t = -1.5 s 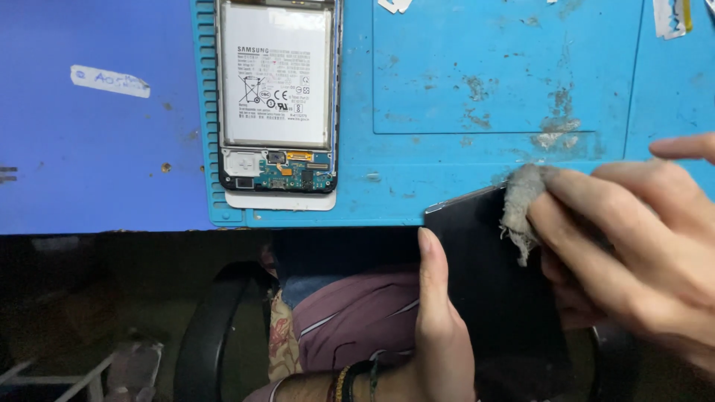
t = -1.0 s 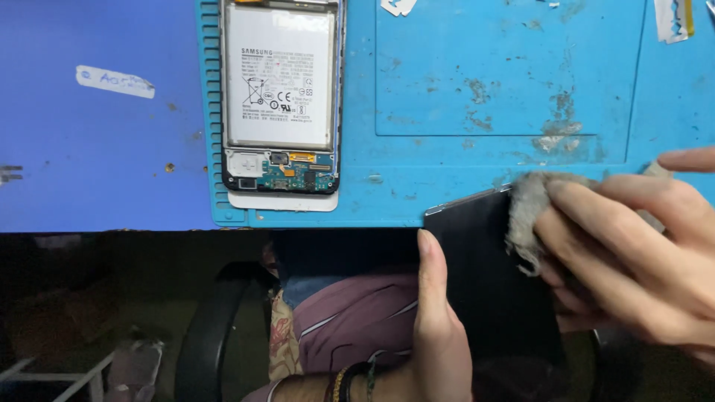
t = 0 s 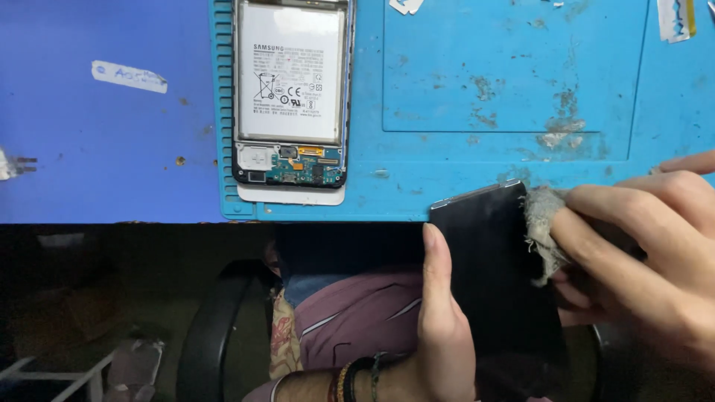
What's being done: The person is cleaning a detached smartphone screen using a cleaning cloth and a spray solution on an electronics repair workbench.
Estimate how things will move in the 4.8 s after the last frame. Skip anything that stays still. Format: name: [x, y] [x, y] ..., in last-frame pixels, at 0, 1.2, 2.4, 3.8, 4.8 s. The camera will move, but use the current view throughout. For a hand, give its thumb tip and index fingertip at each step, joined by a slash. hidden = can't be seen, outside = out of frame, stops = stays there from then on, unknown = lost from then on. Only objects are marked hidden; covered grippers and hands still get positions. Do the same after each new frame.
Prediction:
black smartphone screen: [503, 288] [500, 296] [499, 292] [510, 328] [678, 277]
gray cleaning cloth: [544, 227] [511, 216] [532, 213] [670, 282] [684, 239]
left hand: [431, 254]/[448, 216] [432, 247]/[469, 208] [428, 244]/[468, 202] [411, 268]/[578, 208] unknown
right hand: [554, 253]/[542, 214] [548, 244]/[514, 223] [563, 247]/[538, 215] [678, 283]/[680, 246] [669, 268]/outside

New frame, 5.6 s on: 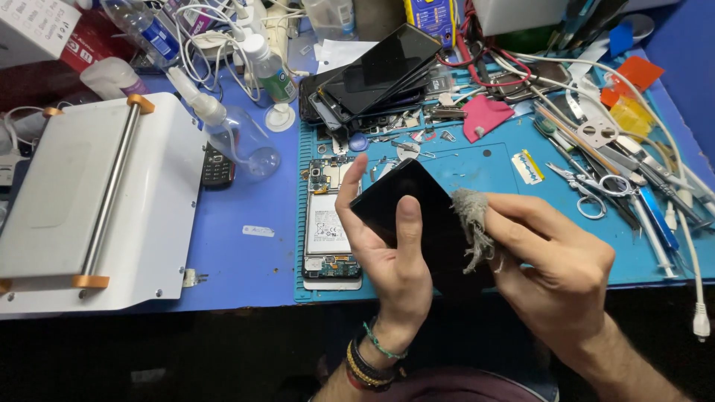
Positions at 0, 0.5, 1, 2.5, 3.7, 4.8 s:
black smartphone screen: [430, 227] [442, 241] [423, 231] [399, 224] [430, 270] [424, 253]
gray cleaning cloth: [473, 221] [461, 204] [455, 222] [491, 252] [553, 262] [419, 230]
left hand: [405, 199]/[366, 162] [420, 209]/[413, 200] [393, 206]/[386, 201] [334, 209]/[352, 199] [363, 221]/[436, 190] [365, 227]/[419, 180]
right hand: [491, 246]/[473, 210] [490, 238]/[472, 196] [479, 245]/[457, 213] [502, 272]/[488, 236] [553, 241]/[543, 239] [440, 256]/[423, 227]

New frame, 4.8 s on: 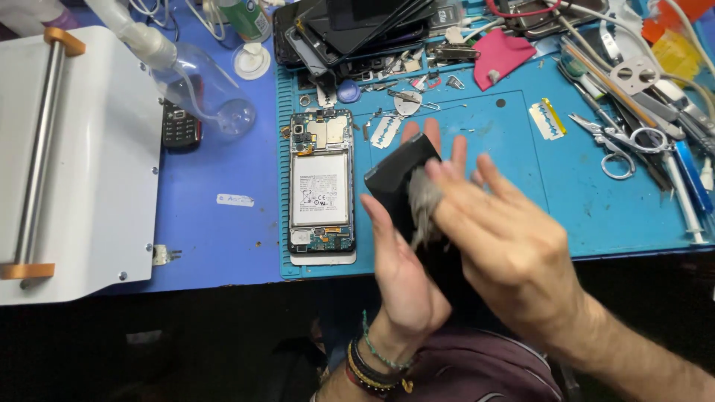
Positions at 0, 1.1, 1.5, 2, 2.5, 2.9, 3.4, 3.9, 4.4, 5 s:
black smartphone screen: [430, 229] [409, 211] [397, 203] [418, 222] [412, 213] [422, 211] [407, 201] [398, 202] [388, 192] [374, 189]
gray cleaning cloth: [425, 203] [406, 218] [413, 281] [410, 210] [407, 260] [407, 230] [411, 255] [419, 273] [417, 272] [421, 289]
left hand: [360, 201]/[423, 141] [355, 202]/[408, 133] [332, 187]/[363, 123] [359, 208]/[380, 130] [363, 202]/[378, 128] [383, 203]/[394, 130] [346, 198]/[379, 128] [329, 189]/[347, 118] [322, 173]/[361, 112] [294, 177]/[330, 109]
right hand: [449, 233]/[430, 200] [446, 231]/[418, 196] [433, 319]/[415, 270] [440, 251]/[415, 210] [432, 276]/[408, 244] [433, 256]/[406, 221] [443, 284]/[415, 249] [450, 287]/[417, 256] [442, 288]/[414, 258] [437, 309]/[417, 281]

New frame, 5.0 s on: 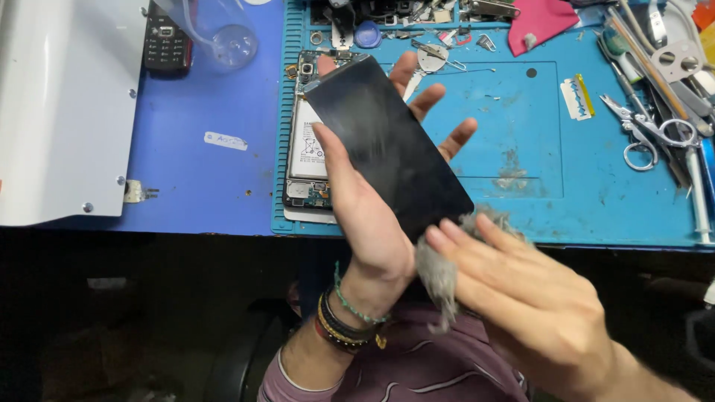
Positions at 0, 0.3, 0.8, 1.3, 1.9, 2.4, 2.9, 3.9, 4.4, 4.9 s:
black smartphone screen: [389, 154] [398, 155] [428, 155] [511, 194] [486, 177] [459, 162] stops
gray cleaning cloth: [441, 271] [501, 261] [597, 247] [627, 117] [591, 115] [478, 312] [450, 312] [142, 324] [146, 311] [174, 279]
clear spray bottle: [212, 29] [212, 29] [212, 29] [212, 29] [212, 29] [212, 29] [212, 29] [172, 73] [330, 294] [331, 288]
left hand: [310, 127]/[360, 51] [309, 121]/[362, 51] [362, 131]/[440, 72] [505, 256]/[525, 214] [455, 291]/[502, 288] [452, 301]/[462, 278] [444, 322]/[443, 312] [90, 325]/[167, 304] [132, 304]/[93, 262] [123, 327]/[133, 244]
right hand: [456, 294]/[438, 263] [505, 284]/[498, 247] [594, 257]/[599, 222] [584, 142]/[609, 102] [576, 128]/[600, 102] [492, 339]/[486, 274] [451, 301]/[454, 275] outside [229, 338]/[214, 281] [210, 321]/[198, 239]

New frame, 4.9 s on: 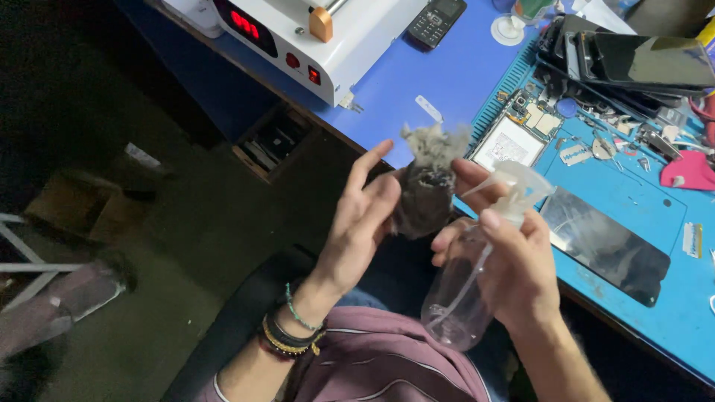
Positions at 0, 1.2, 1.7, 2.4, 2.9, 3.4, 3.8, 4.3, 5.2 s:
gray cleaning cloth: [427, 182] [408, 187] [423, 204] [411, 192] [399, 188] [406, 194] [409, 195] [408, 195] [402, 204]
clear spray bottle: [473, 274] [468, 306] [488, 307] [500, 281] [446, 273] [445, 282] [450, 280] [448, 276] [560, 129]
left hand: [385, 187]/[395, 143] [453, 239]/[450, 182] [406, 256]/[426, 222] [412, 188]/[414, 181] [389, 183]/[396, 193] [391, 181]/[411, 177] [393, 183]/[412, 180] [393, 183]/[413, 180] [387, 189]/[398, 215]
right hand: [484, 220]/[460, 169] [478, 260]/[453, 223] [515, 247]/[468, 207] [534, 238]/[489, 210] [470, 227]/[420, 215] [496, 238]/[425, 248] [505, 244]/[429, 251] [503, 241]/[427, 239] [611, 100]/[603, 46]

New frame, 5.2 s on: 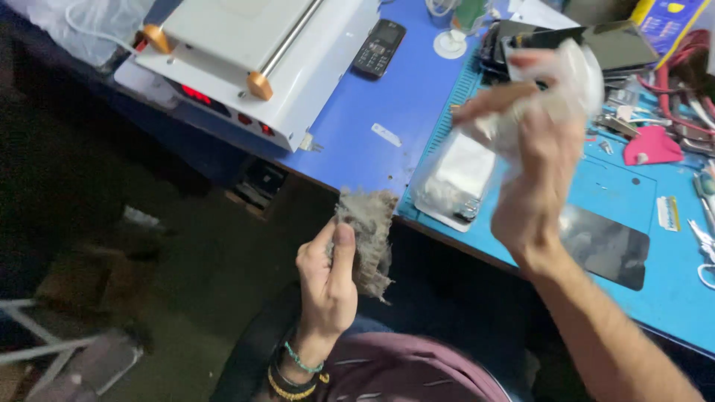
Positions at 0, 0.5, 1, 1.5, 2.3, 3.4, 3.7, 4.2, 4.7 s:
gray cleaning cloth: [366, 237] [388, 273] [501, 257] [616, 296] [663, 317] [596, 244] [583, 244] [566, 242] [554, 230]
clear spray bottle: [497, 140] [436, 37] [458, 66] stops
left hand: [346, 228]/[366, 246] [363, 258]/[376, 255] [478, 243]/[493, 234] [645, 272]/[643, 246] [676, 301]/[674, 278] [543, 280]/[560, 249] [533, 271]/[555, 251] [532, 272]/[540, 271] [525, 273]/[538, 274]
right hand: [520, 118]/[510, 61] [423, 25]/outside [535, 236]/[513, 219] [622, 305]/[614, 284] [711, 323]/[682, 310] [607, 276]/[589, 247] [592, 278]/[577, 245] [589, 273]/[565, 241] [577, 262]/[551, 236]

